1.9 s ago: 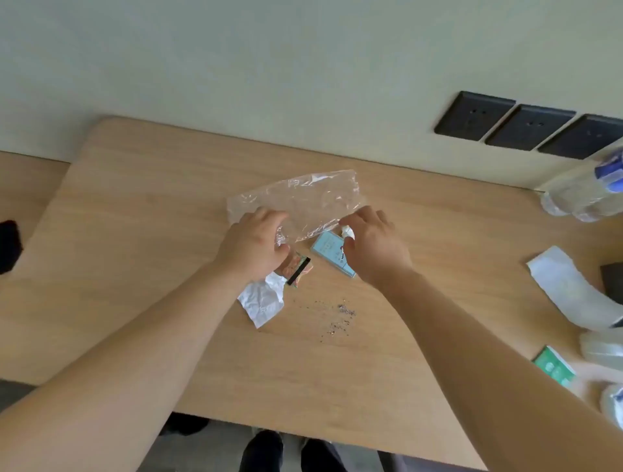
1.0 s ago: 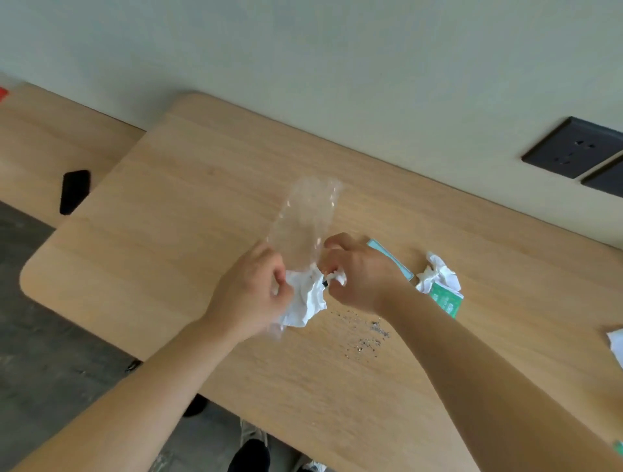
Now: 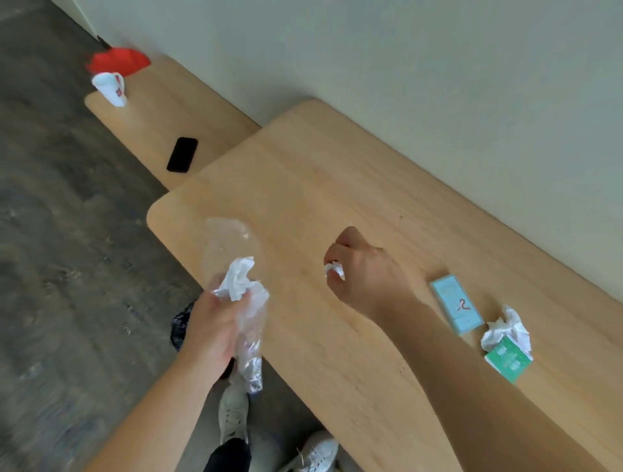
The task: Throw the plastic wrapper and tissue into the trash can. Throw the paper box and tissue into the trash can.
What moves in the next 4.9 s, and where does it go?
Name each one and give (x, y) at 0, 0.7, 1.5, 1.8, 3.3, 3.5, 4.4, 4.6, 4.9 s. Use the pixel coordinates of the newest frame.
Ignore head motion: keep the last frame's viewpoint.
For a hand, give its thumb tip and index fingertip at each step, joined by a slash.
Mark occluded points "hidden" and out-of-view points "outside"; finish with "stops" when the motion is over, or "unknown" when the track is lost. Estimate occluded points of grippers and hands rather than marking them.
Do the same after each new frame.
clear plastic wrapper: (241, 297) (167, 320) (201, 322) (212, 325) (217, 331) stops
crumpled white tissue: (237, 278) (171, 315) (209, 332) hidden hidden hidden hidden hidden hidden
small white tissue scrap: (335, 270) (142, 300) (187, 330) (191, 332) hidden hidden hidden hidden hidden
light blue paper box: (457, 304) (457, 304) (457, 304) (457, 304) (457, 304) (457, 304) (457, 304) (479, 320) (465, 298)
green paper packet: (508, 359) (508, 359) (508, 359) (508, 359) (508, 359) (508, 359) (508, 359) (508, 359) (518, 370)
left hand: (261, 293)/(258, 285) (165, 324)/(165, 318) (209, 346)/(208, 330) (218, 344)/(209, 327) (69, 250)/(67, 231) outside (449, 316)/(466, 291) (491, 334)/(501, 309) (523, 382)/(510, 335)
right hand: (333, 264)/(328, 263) (142, 301)/(144, 300) (184, 333)/(184, 330) (187, 333)/(189, 332) (91, 256)/(96, 228) (25, 179)/(43, 136) (552, 321)/(552, 289) (540, 338)/(527, 305) (514, 327)/(505, 319)

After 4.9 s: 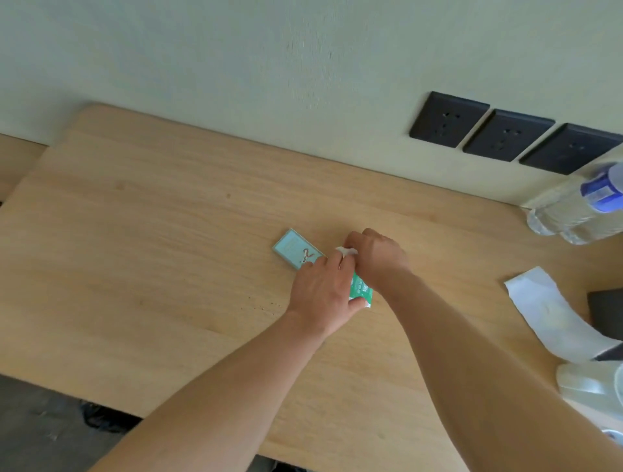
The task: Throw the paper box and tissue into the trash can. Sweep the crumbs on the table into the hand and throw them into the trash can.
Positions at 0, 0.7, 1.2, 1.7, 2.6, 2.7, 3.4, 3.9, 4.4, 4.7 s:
light blue paper box: (299, 252) (299, 252) (299, 252) (283, 249) outside outside (18, 414) outside outside hidden
green paper packet: (361, 290) (362, 291) (336, 271) (251, 246) outside outside (48, 418) hidden hidden hidden
crumpled white tissue: (347, 252) (355, 228) (346, 226) (226, 259) outside outside (106, 379) (127, 369) (110, 387) (110, 387)
left hand: (367, 298)/(347, 262) (345, 284)/(355, 260) (328, 271)/(341, 265) (253, 254)/(256, 246) outside outside (19, 436)/(29, 427) (4, 423)/(13, 411) outside/(0, 408) outside
right hand: (353, 252)/(348, 247) (375, 216)/(358, 213) (332, 216)/(343, 216) (277, 263)/(299, 245) outside outside (48, 404)/(67, 388) (58, 388)/(101, 378) (33, 412)/(66, 387) outside

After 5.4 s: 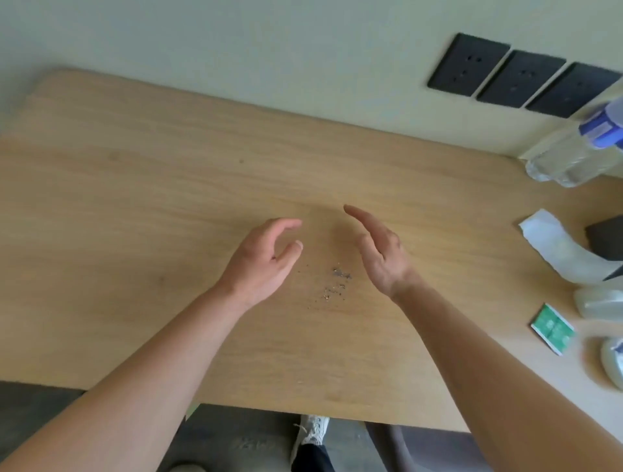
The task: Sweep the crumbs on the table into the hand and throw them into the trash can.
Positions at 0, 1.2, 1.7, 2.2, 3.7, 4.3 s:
small dark crumbs: (336, 283) (308, 287) (224, 320) stops
left hand: (297, 241)/(301, 221) (243, 239)/(262, 222) (251, 249)/(272, 235) (242, 258)/(267, 245) (160, 277)/(189, 251) (163, 269)/(191, 244)
right hand: (360, 231)/(345, 209) (302, 245)/(273, 250) (308, 248)/(276, 258) (332, 267)/(301, 257) (254, 290)/(232, 268) (255, 251)/(244, 229)

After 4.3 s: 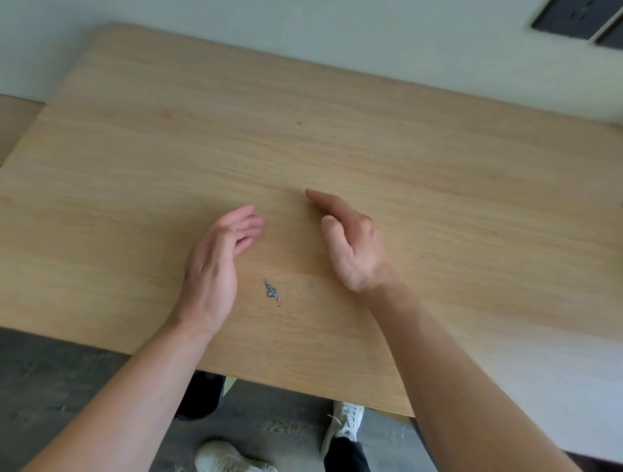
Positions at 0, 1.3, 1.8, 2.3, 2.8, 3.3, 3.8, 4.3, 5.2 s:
small dark crumbs: (271, 290) (271, 290) (271, 290) (271, 290) (271, 290) (265, 305) (256, 328) (234, 333) (224, 336)
left hand: (225, 231)/(253, 206) (122, 257)/(157, 230) (117, 259)/(157, 232) (120, 257)/(157, 230) (118, 258)/(158, 231) (117, 257)/(158, 231) (118, 262)/(156, 232) (111, 260)/(147, 229) (116, 264)/(155, 232)
right hand: (327, 216)/(309, 194) (272, 186)/(254, 178) (191, 315)/(173, 288) (223, 231)/(206, 211) (207, 266)/(183, 250) (222, 323)/(202, 338) (224, 298)/(205, 306) (197, 243)/(181, 252) (223, 307)/(201, 308)

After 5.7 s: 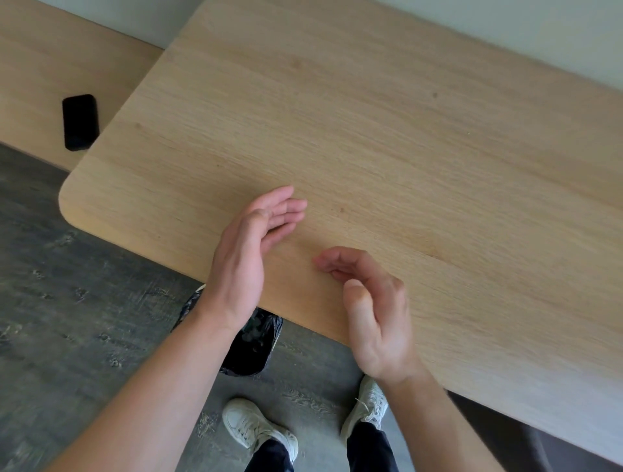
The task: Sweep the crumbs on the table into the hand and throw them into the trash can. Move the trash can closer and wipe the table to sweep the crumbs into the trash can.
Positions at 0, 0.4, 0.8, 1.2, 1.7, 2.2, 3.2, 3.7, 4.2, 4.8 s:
small dark crumbs: (350, 306) (343, 307) (337, 307) hidden hidden hidden (349, 313) (349, 313) (349, 313) hidden
trash can with black liner: (248, 339) (248, 339) (248, 339) (248, 339) (248, 339) (242, 332) (194, 438) (243, 435) (318, 393) (309, 375)
left hand: (258, 213)/(290, 189) (234, 230)/(272, 208) (186, 251)/(230, 230) (131, 321)/(152, 308) (202, 321)/(200, 313) (177, 345)/(177, 328) outside outside (237, 437)/(220, 422) (259, 380)/(242, 371)
right hand: (357, 277)/(328, 257) (353, 266)/(327, 240) (335, 274)/(308, 244) (223, 295)/(204, 262) (226, 310)/(226, 292) (255, 300)/(244, 287) (267, 384)/(259, 349) (263, 411)/(264, 351) (362, 237)/(330, 206) (293, 385)/(263, 335)

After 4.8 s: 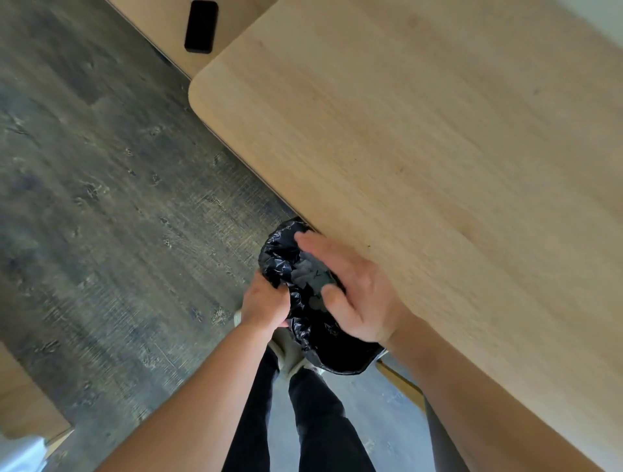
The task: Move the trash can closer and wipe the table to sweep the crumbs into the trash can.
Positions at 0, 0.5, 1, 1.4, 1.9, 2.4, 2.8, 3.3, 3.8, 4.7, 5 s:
trash can with black liner: (319, 300) (329, 298) (328, 284) (321, 290) (314, 289) (331, 288) (322, 293) (304, 283) (307, 278) (316, 293) (316, 295)
left hand: (286, 280)/(274, 271) (285, 277)/(273, 267) (297, 271)/(280, 265) (290, 278)/(279, 268) (294, 271)/(286, 264) (295, 269)/(282, 253) (277, 266)/(268, 258) (276, 254)/(266, 249) (287, 262)/(277, 261) (291, 271)/(281, 259) (288, 275)/(281, 261)
right hand: (319, 275)/(307, 238) (375, 243)/(374, 196) (314, 331)/(306, 280) (331, 303)/(348, 254) (305, 297)/(311, 243) (278, 285)/(279, 232) (372, 159)/(378, 126) (307, 260)/(303, 213) (300, 286)/(312, 238) (346, 290)/(362, 245) (347, 308)/(356, 265)

